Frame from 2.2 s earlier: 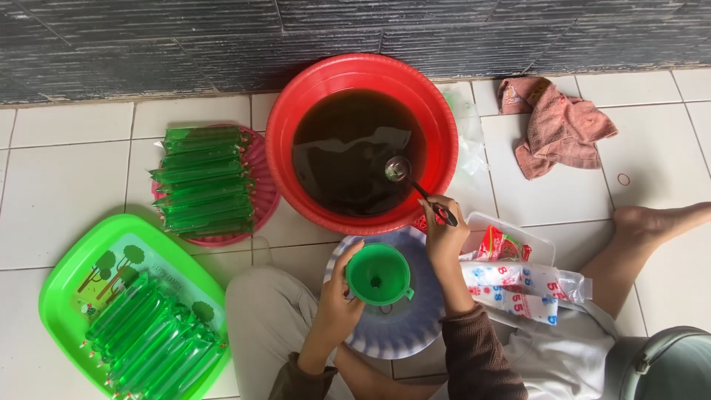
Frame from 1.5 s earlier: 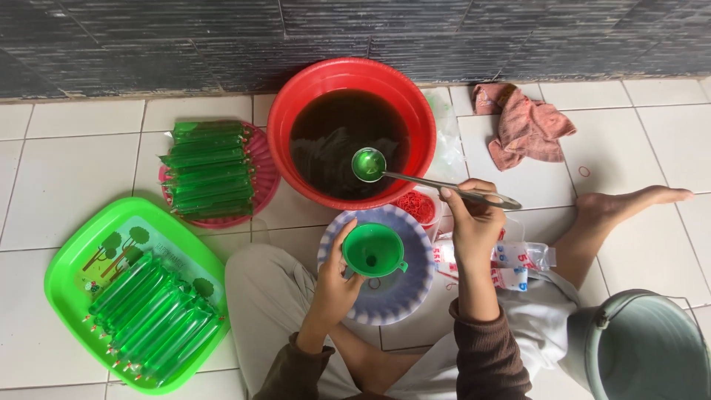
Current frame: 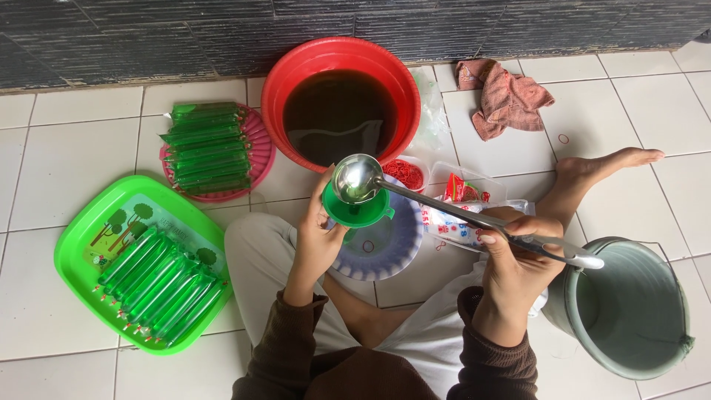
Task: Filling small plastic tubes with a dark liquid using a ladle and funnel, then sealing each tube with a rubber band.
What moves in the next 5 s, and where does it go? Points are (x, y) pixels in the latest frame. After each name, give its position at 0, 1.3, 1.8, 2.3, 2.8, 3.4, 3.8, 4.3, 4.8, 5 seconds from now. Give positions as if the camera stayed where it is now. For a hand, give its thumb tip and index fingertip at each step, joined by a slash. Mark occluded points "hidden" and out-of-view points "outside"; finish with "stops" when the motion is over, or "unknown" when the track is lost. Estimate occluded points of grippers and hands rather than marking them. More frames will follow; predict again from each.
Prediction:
metal ladle: (444, 207) (380, 156) (400, 209) (376, 256) stops
green plastic funnel: (357, 204) (364, 209) (358, 201) (365, 212) (399, 209) (386, 225) (398, 238) stops
small clear plastic tube: hidden hidden hidden hidden (374, 242) (376, 230) (383, 226) (385, 241) (387, 246) (376, 257)
left hand: (352, 214)/(327, 171) (363, 236)/(345, 195) (356, 226)/(334, 189) (355, 231)/(341, 199) (371, 240)/(354, 203) (369, 227)/(361, 203) (377, 212)/(367, 188) (405, 233)/(411, 198) (393, 238)/(395, 232) (391, 249)/(394, 244)
right hand: (482, 225)/(514, 233) (386, 194)/(386, 192) (407, 230)/(413, 236) (403, 236)/(402, 225) (406, 240)/(411, 237) (391, 246)/(390, 236) (383, 224)/(382, 211) (382, 230)/(384, 225) (387, 244)/(391, 238) (386, 248)/(390, 242)

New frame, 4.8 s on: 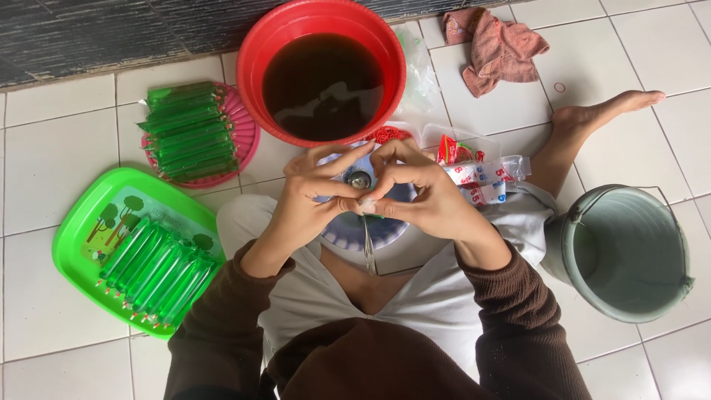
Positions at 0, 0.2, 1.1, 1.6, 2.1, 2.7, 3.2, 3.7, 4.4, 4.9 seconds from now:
small clear plastic tube: (366, 211) (354, 223) (365, 206) (365, 202) (372, 198) (378, 208) (392, 218) (378, 215) (373, 216) (377, 228)
left hand: (372, 202)/(373, 196) (370, 214)/(373, 208) (363, 194)/(357, 201) (363, 188)/(363, 192) (365, 176)/(363, 177) (384, 198)/(376, 196) (411, 204)/(393, 201) (387, 194)/(369, 211) (377, 187)/(374, 202) (380, 195)/(375, 209)
right hand: (365, 209)/(369, 202) (364, 213)/(368, 206) (359, 207)/(363, 171) (376, 180)/(377, 181) (379, 170)/(377, 167) (372, 180)/(373, 184) (401, 178)/(394, 186) (382, 215)/(367, 212) (370, 225)/(363, 223) (362, 245)/(366, 225)

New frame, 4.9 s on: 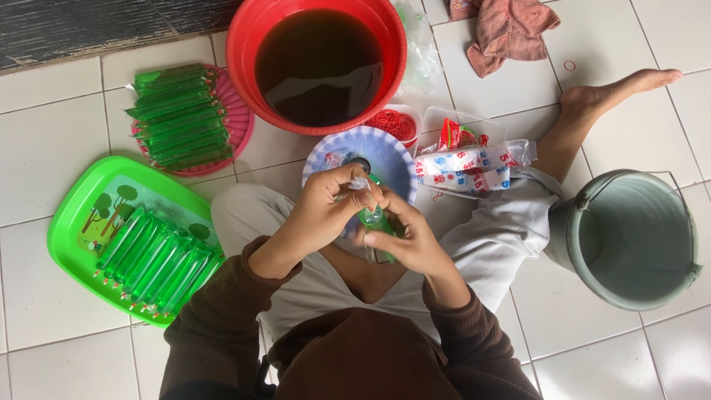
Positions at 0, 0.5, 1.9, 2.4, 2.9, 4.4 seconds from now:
small clear plastic tube: (377, 222) (380, 234) (363, 194) (391, 212) (432, 196) (364, 217)
left hand: (380, 188)/(374, 202) (374, 187)/(370, 204) (347, 147)/(352, 161) (381, 162)/(380, 178) (445, 167)/(445, 174) (364, 180)/(360, 187)
right hand: (361, 238)/(365, 218) (402, 251)/(355, 200) (364, 238)/(370, 203) (389, 225)/(376, 233) (435, 207)/(442, 209) (450, 198)/(458, 202)

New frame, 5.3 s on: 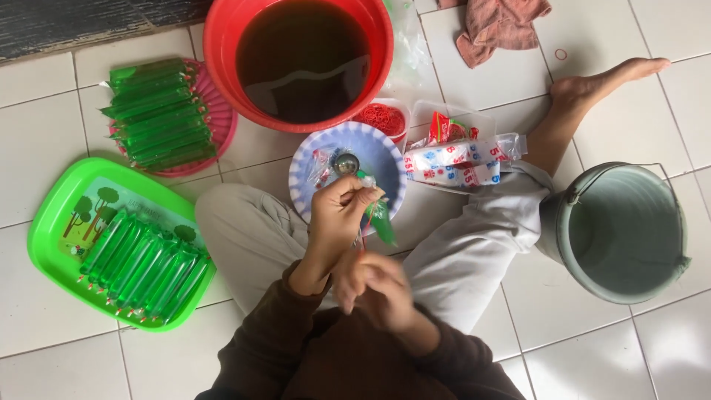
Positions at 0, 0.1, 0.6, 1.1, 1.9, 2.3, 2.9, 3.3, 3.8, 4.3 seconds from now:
small clear plastic tube: (380, 218) (390, 243) (388, 218) (378, 209) (387, 272) (397, 208) (363, 203) (362, 182) (336, 187) (349, 188)
red rubber band: (362, 239) (357, 239) hidden hidden hidden (362, 235) (366, 214) (374, 200) (384, 220) (374, 216)
left hand: (380, 187)/(377, 196) (379, 193)/(380, 198) (376, 190)/(376, 191) (384, 187)/(381, 188) (395, 227)/(389, 227) (379, 204)/(375, 211) (346, 179)/(346, 191) (352, 186)/(353, 194) (391, 211)/(388, 216) (369, 223)/(372, 207)
right hand: (365, 273)/(356, 291) (352, 259)/(357, 277) (390, 282)/(401, 288) (440, 280)/(440, 299) (375, 274)/(376, 291) (377, 241)/(366, 227) (386, 235)/(376, 250) (417, 206)/(396, 201) (371, 228)/(371, 229) (375, 221)/(380, 220)

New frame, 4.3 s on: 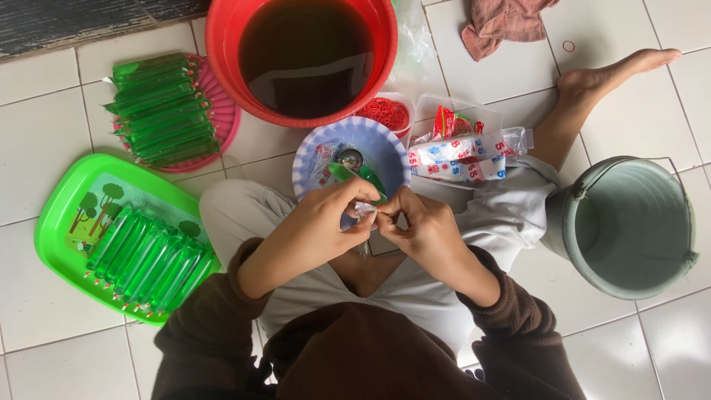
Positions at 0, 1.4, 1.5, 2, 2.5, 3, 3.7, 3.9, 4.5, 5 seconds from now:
small clear plastic tube: (350, 181) (350, 216) (352, 213) (344, 193) (347, 192) (360, 212) (350, 197) (339, 191) (360, 225) (349, 204)
red rubber band: (375, 209) hidden hidden (342, 203) (362, 184) (360, 192) (350, 199) (345, 199) (363, 222) (348, 200)
left hand: (370, 216)/(374, 200) (379, 224)/(368, 214) (376, 216)/(367, 212) (336, 185)/(330, 185) (366, 205)/(375, 212) (340, 196)/(332, 189) (344, 188)/(354, 196) (332, 195)/(342, 206) (356, 209)/(354, 222) (333, 199)/(320, 202)
right hand: (377, 214)/(382, 214) (364, 216)/(357, 210) (368, 212)/(357, 206) (360, 227)/(357, 218) (364, 188)/(373, 150) (352, 191)/(372, 169) (389, 218)/(371, 169) (389, 208)/(369, 186) (395, 209)/(389, 184) (382, 191)/(393, 119)

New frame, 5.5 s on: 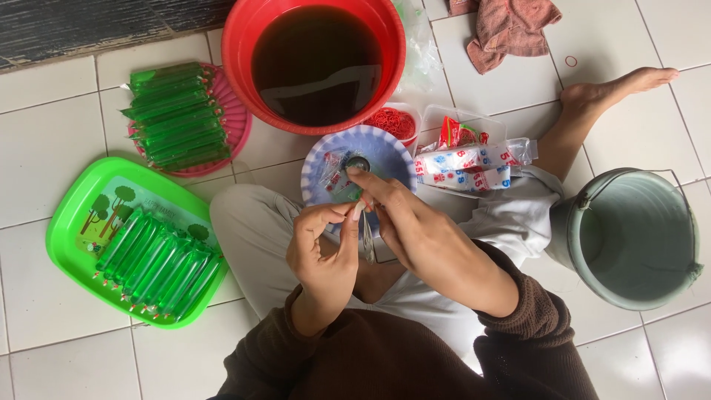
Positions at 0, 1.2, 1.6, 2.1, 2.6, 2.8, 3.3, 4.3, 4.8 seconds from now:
small clear plastic tube: (359, 204) (351, 209) (341, 224) (361, 231) (360, 211) (358, 207) (352, 199) (358, 213) (360, 226)
red rubber band: hidden (351, 207) (336, 223) (359, 233) (361, 206) (359, 204) (358, 202) (358, 205) (356, 216)
left hand: (354, 212)/(340, 218) (341, 198)/(345, 202) (326, 208)/(335, 221) (342, 221)/(350, 234) (342, 204)/(348, 203) (342, 208)/(327, 202) (346, 208)/(326, 204) (346, 207)/(348, 192) (352, 209)/(352, 210)
right hand: (383, 219)/(357, 176) (360, 201)/(355, 184) (356, 217)/(376, 229) (388, 222)/(405, 196) (373, 199)/(392, 176) (368, 203)/(393, 189) (363, 201)/(366, 196) (369, 203)/(365, 199) (368, 212)/(365, 213)

